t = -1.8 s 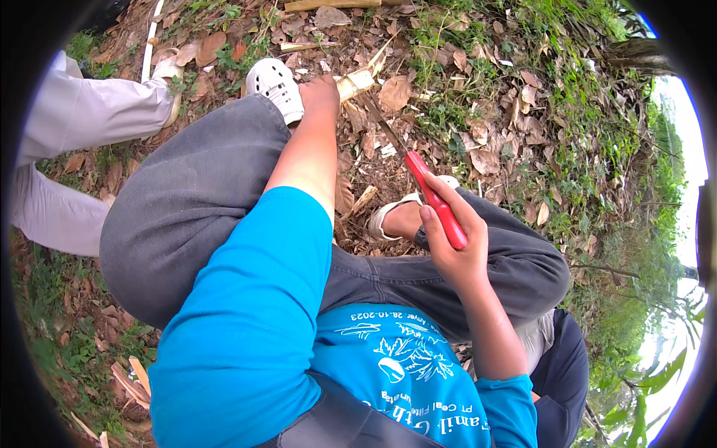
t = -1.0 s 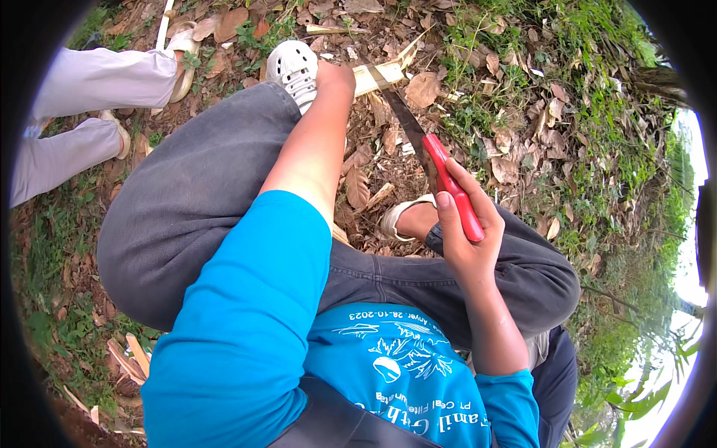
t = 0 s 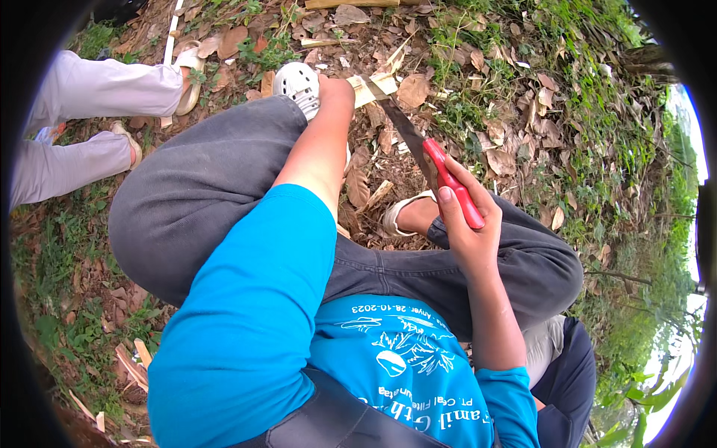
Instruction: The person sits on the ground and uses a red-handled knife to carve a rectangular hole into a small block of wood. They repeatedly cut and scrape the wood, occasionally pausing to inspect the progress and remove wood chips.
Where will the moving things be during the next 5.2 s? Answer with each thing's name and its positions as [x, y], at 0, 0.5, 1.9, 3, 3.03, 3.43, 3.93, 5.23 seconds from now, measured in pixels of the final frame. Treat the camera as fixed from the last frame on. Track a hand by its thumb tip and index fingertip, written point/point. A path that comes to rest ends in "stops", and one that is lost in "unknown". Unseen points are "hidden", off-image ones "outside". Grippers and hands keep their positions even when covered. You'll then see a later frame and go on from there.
red-handled saw knife: [428, 146] [433, 149] [426, 169] [430, 174] [426, 169] [407, 131] [400, 128] [417, 161]
pale wooden block with rectangular hole: [369, 90] [378, 106] stops
left hand: [351, 120]/[339, 95] [356, 118]/[348, 101] [362, 133]/[345, 97] [363, 132]/[346, 96] [363, 132]/[347, 96] [364, 132]/[347, 97] [365, 132]/[348, 97] [367, 137]/[349, 103]
right hand: [442, 188]/[448, 161] [442, 190]/[448, 164] [438, 217]/[445, 187] [442, 217]/[448, 189] [442, 212]/[447, 185] [416, 163]/[420, 143] [406, 162]/[412, 141] [426, 205]/[430, 176]

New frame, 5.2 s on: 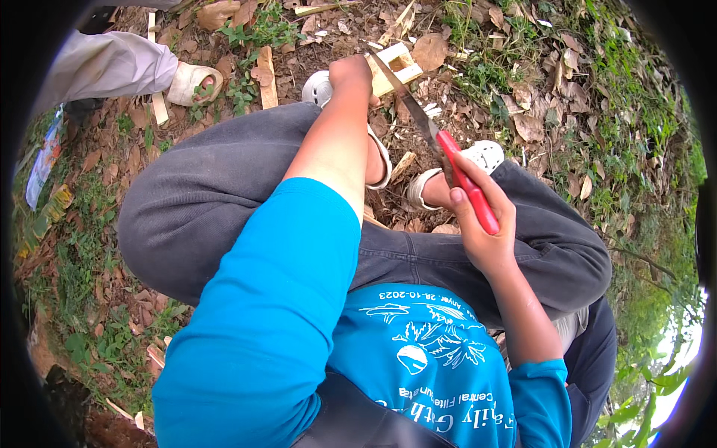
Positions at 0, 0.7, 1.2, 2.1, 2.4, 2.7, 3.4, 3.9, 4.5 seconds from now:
red-handled saw knife: [441, 138] [406, 93] [440, 123] [410, 94] [411, 95] [412, 90] [398, 83] [409, 83] [414, 80]
pale wooden block with rectangular hole: [390, 69] [387, 71] [388, 73] [379, 68] [378, 67] [379, 66] [380, 61] [386, 69] [376, 60]
left hand: [378, 105]/[354, 69] [373, 106]/[348, 66] [368, 98]/[358, 72] [357, 102]/[347, 77] [351, 86]/[343, 67] [351, 80]/[347, 69] [361, 100]/[340, 67] [363, 86]/[349, 60] [359, 89]/[334, 64]
right hand: [455, 189]/[458, 155] [415, 135]/[415, 105] [453, 167]/[452, 138] [415, 122]/[417, 95] [418, 130]/[419, 100] [418, 129]/[419, 98] [406, 126]/[404, 93] [420, 123]/[418, 94] [424, 121]/[426, 93]

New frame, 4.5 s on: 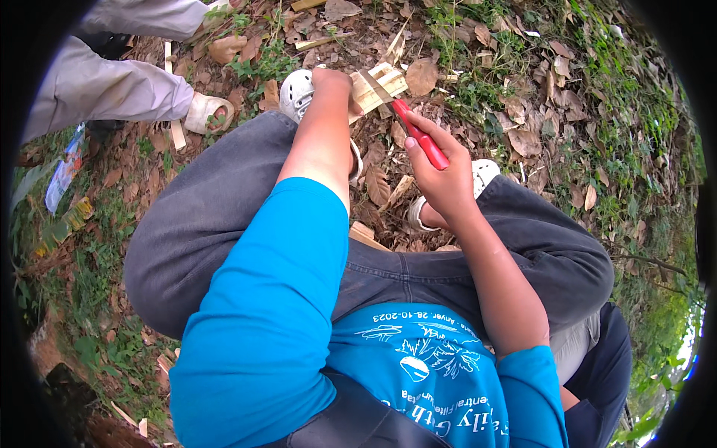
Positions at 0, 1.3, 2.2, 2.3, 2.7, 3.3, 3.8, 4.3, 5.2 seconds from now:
red-handled saw knife: [398, 105] [411, 140] [414, 138] [398, 107] [424, 167] [421, 164] [396, 124] [408, 136] [402, 129]
right hand: [409, 142]/[411, 116] [432, 191]/[428, 154] [435, 185]/[430, 151] [414, 141]/[410, 113] [441, 220]/[438, 185] [439, 215]/[436, 179] [418, 165]/[416, 133] [426, 180]/[426, 149] [421, 170]/[418, 140]

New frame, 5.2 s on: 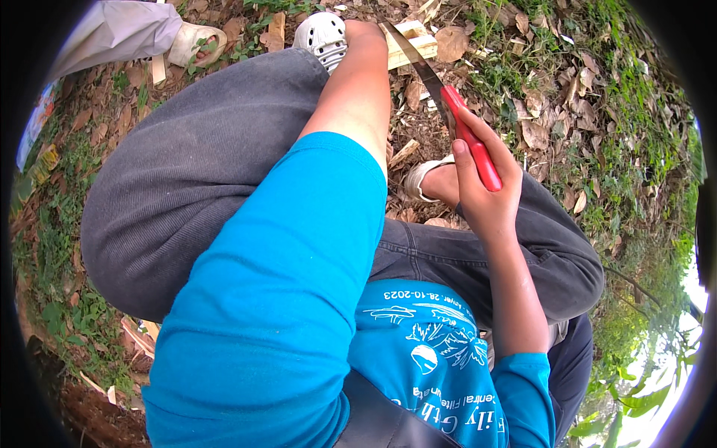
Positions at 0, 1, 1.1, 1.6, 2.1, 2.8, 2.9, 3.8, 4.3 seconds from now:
red-handled saw knife: [446, 94] [443, 88] [444, 88] [445, 86] [463, 119] [436, 85] [425, 56] [456, 138] [454, 110]
left hand: [380, 71]/[363, 41] [373, 54]/[367, 38] [371, 52]/[368, 38] [372, 56]/[368, 38] [368, 51]/[367, 36] [381, 75]/[364, 41] stops
right hand: [457, 143]/[461, 111] [455, 135]/[459, 105] [455, 134]/[459, 104] [453, 132]/[457, 105] [474, 176]/[475, 138] [444, 132]/[445, 99] [433, 100]/[434, 70] [464, 199]/[466, 161] [462, 162]/[464, 128]

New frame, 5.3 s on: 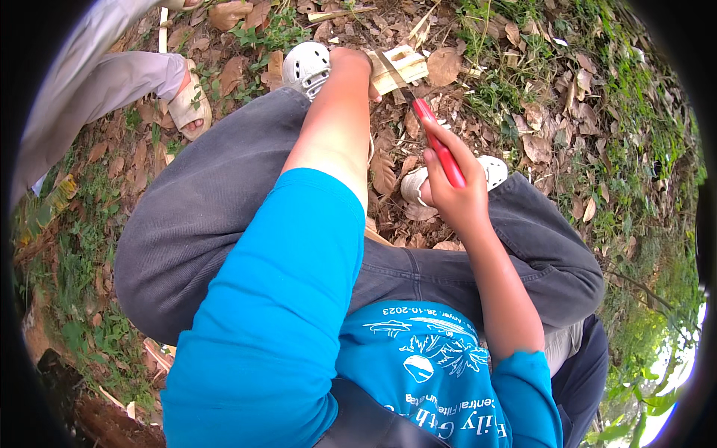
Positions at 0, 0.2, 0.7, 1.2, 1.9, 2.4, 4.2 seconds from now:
red-handled saw knife: [419, 105] [447, 151] [452, 160] [436, 141] [453, 160] [415, 98] [415, 96]
right hand: [430, 154]/[428, 122] [455, 206]/[451, 172] [464, 216]/[464, 182] [450, 199]/[448, 164] [465, 212]/[461, 181] [425, 142]/[422, 114] [424, 139]/[420, 112]

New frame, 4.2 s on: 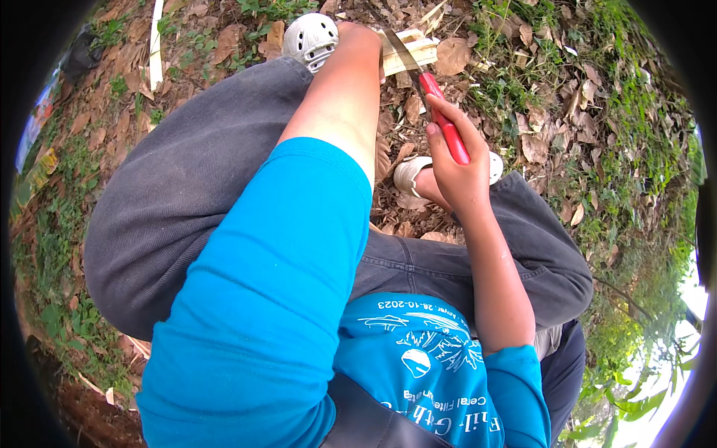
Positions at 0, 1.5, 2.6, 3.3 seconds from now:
red-handled saw knife: [426, 81] [462, 133] [449, 134] [427, 78]
left hand: [380, 84]/[363, 57] [384, 88]/[366, 59] [369, 59]/[364, 50] [376, 86]/[364, 58]
right hand: [430, 126]/[430, 98] [468, 192]/[472, 164] [457, 186]/[457, 157] [440, 126]/[436, 99]

